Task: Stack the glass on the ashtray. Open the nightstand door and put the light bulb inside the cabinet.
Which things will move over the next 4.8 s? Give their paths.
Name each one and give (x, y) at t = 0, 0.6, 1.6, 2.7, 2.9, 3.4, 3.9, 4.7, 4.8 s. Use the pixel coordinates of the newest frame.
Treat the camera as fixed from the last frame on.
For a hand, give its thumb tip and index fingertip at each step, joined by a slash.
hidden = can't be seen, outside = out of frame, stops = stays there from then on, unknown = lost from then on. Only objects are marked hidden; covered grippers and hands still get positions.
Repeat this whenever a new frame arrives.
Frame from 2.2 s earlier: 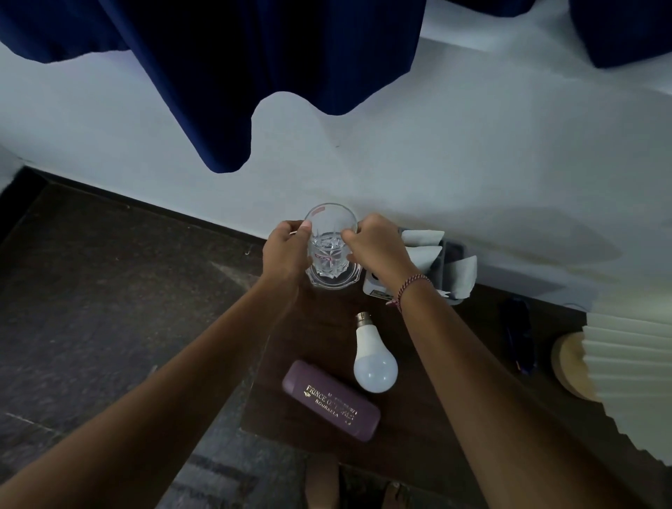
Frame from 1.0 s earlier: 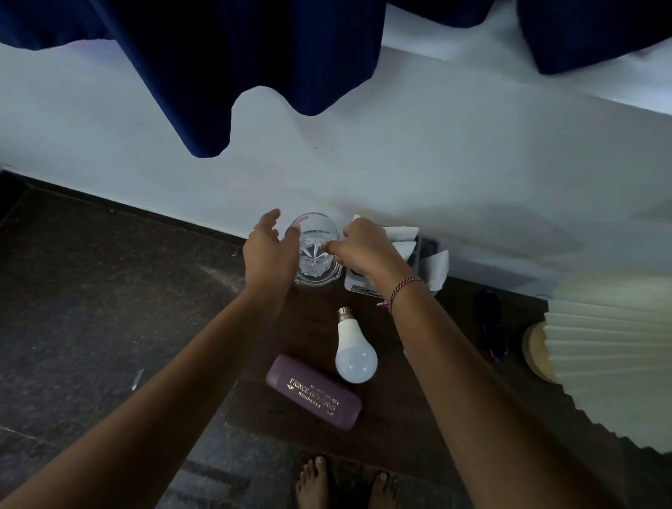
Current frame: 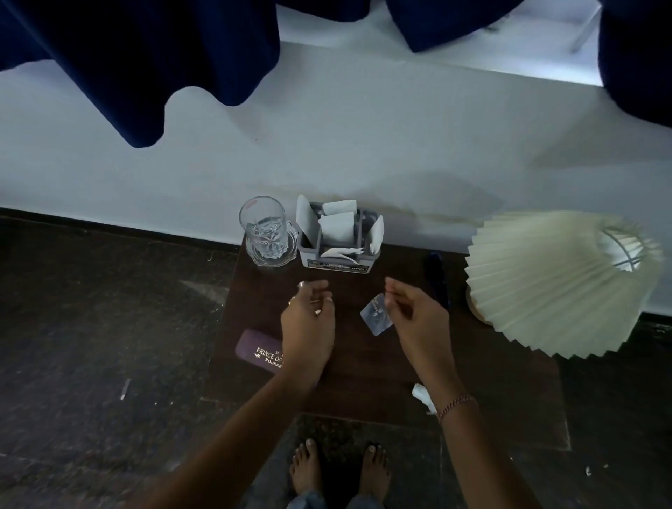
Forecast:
dark wooden cabinet door: hidden hidden (296, 436) (281, 449) (263, 468) (258, 492) (247, 486) (235, 495) (225, 471)
dark wooden cabinet door: hidden hidden (481, 462) (468, 463) (487, 486) (478, 506) (484, 504) (492, 504) (490, 502)
left hand: (325, 295)/(327, 281) (363, 414)/(371, 402) (363, 433)/(373, 431) (343, 467)/(326, 476) outside/(276, 492) outside outside outside outside
right hand: (389, 297)/(390, 275) (408, 419)/(396, 401) (413, 451)/(408, 436) (398, 476)/(406, 480) outside outside outside outside outside

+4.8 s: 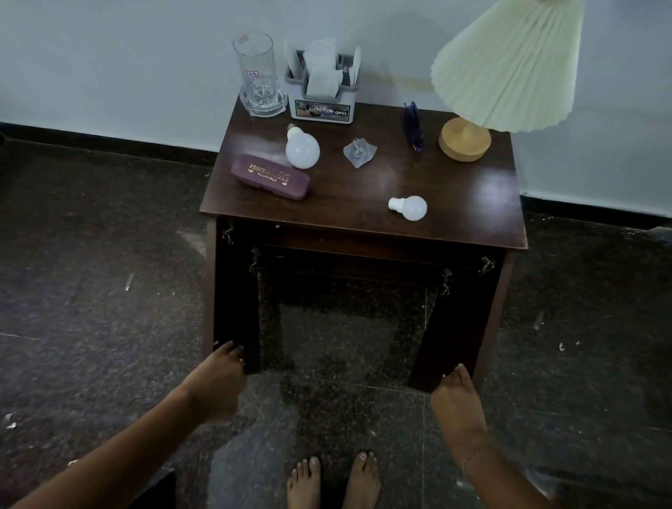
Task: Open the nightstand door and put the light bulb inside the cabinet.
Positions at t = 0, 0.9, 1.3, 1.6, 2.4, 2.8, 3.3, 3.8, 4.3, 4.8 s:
dark wooden cabinet door: (464, 323) (484, 302) stops
small white light bulb: (410, 207) (410, 207) (410, 203) (410, 204) (409, 206) (409, 207) (408, 208) (399, 227) (366, 261) (360, 234)
left hand: (237, 388)/(238, 365) (377, 215)/(374, 197) (379, 210)/(386, 197) (380, 210)/(385, 194) (380, 206)/(389, 192) (379, 213)/(390, 198) (378, 211)/(388, 195) (367, 234)/(377, 217) (341, 267)/(346, 252) (346, 231)/(347, 226)
right hand: (450, 390)/(446, 377) (415, 226)/(433, 209) (412, 215)/(425, 203) (409, 216)/(432, 196) (408, 211)/(424, 197) (411, 209)/(425, 197) (409, 211)/(423, 198) (399, 231)/(413, 214) (366, 266)/(377, 251) (360, 233)/(374, 226)

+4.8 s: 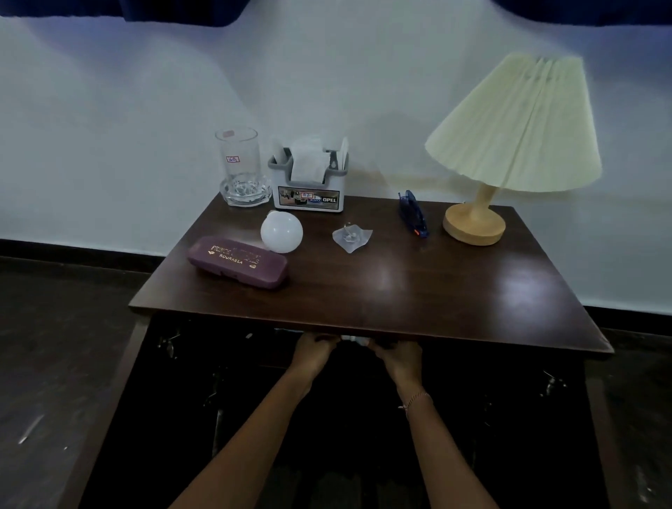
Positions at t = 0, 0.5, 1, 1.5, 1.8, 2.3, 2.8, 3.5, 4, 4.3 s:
clear square adhesive hook: (352, 237) (352, 237) (352, 237) (352, 237) (356, 237) (346, 290) (280, 365) (266, 334) stops
left hand: (339, 338)/(341, 332) (328, 350)/(340, 347) (322, 294)/(336, 279) (344, 229)/(336, 226) (338, 229)/(344, 234) (321, 280)/(328, 281) (227, 383)/(246, 366) (239, 333)/(241, 337) (241, 326)/(250, 325) (232, 330)/(254, 338)
right hand: (359, 341)/(376, 333) (374, 365)/(381, 356) (351, 360)/(343, 361) (383, 230)/(389, 217) (371, 229)/(375, 220) (372, 280)/(367, 272) (303, 366)/(291, 357) (283, 339)/(281, 338) (285, 349)/(285, 334) (278, 348)/(275, 332)

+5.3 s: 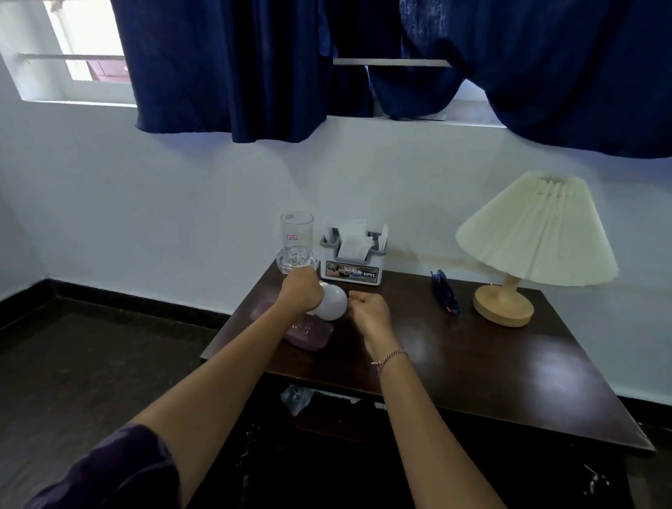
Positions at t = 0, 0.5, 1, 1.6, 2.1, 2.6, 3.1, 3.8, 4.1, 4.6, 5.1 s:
large white light bulb: (331, 301) (365, 295) (407, 397) (437, 473) (444, 430) (450, 430) (456, 431) (454, 427) (453, 425) stops
left hand: (311, 285)/(312, 289) (345, 286)/(354, 291) (425, 415)/(394, 378) (433, 473)/(438, 470) (435, 434)/(440, 422) unknown
right hand: (349, 302)/(349, 294) (384, 303)/(386, 282) (441, 418)/(432, 378) (464, 471)/(453, 466) (462, 423)/(463, 417) unknown

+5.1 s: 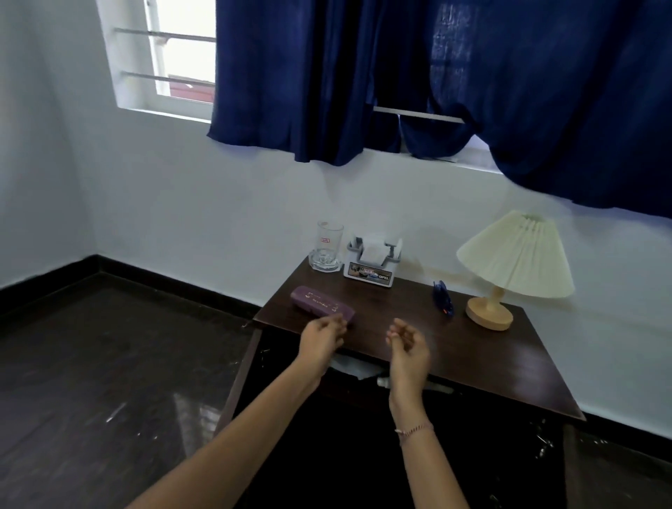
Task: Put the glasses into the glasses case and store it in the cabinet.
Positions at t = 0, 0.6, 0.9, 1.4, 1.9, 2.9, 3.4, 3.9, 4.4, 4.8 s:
purple glasses case: (322, 304) (322, 304) (344, 309) (387, 322) (384, 323) (398, 315) stops
blue-framed glasses: (442, 298) (442, 298) (442, 298) (442, 298) (442, 298) (439, 288) (436, 295) (451, 304) (401, 324) (399, 326)
left hand: (337, 329)/(344, 322) (300, 308)/(293, 288) (333, 320)/(328, 299) (386, 333)/(377, 310) (385, 335)/(380, 317) (381, 336)/(376, 298) (382, 338)/(376, 300) stops
right hand: (392, 335)/(393, 323) (326, 322)/(344, 299) (344, 318)/(357, 297) (394, 334)/(394, 306) (398, 333)/(397, 315) (435, 300)/(437, 291) (442, 310)/(440, 296) (471, 325)/(470, 319) (433, 331)/(429, 320) (428, 331)/(424, 321)

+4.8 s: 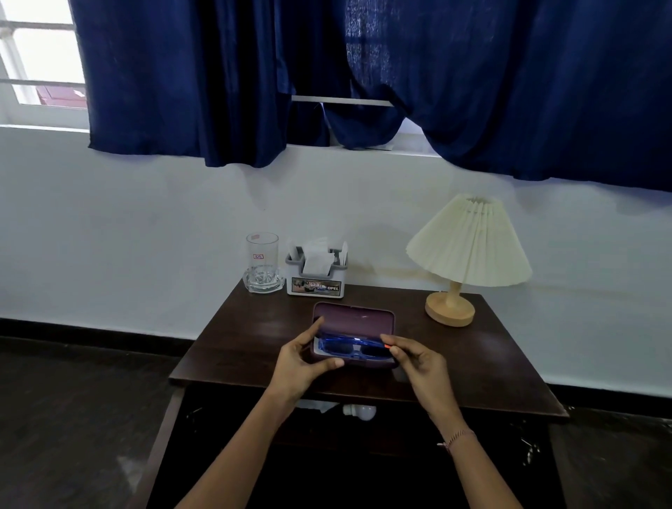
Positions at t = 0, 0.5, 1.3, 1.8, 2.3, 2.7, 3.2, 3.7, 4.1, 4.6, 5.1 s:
purple glasses case: (354, 336) (354, 337) (361, 339) (361, 347) (361, 349) (358, 352) (358, 352) (338, 419) (326, 442) (319, 430) (316, 419)
left hand: (341, 369)/(327, 320) (340, 368)/(329, 323) (344, 367)/(332, 327) (344, 360)/(326, 321) (346, 360)/(342, 336) (345, 361)/(340, 338) (346, 364)/(341, 335) (320, 426)/(313, 394) (308, 458)/(302, 426) (295, 445)/(295, 421) (288, 441)/(296, 402)
right hand: (389, 349)/(382, 338) (374, 360)/(393, 316) (371, 373)/(401, 309) (371, 368)/(380, 337) (373, 366)/(379, 340) (370, 367)/(377, 344) (367, 373)/(378, 347) (344, 445)/(363, 414) (331, 467)/(344, 438) (330, 450)/(334, 426) (330, 440)/(332, 416)

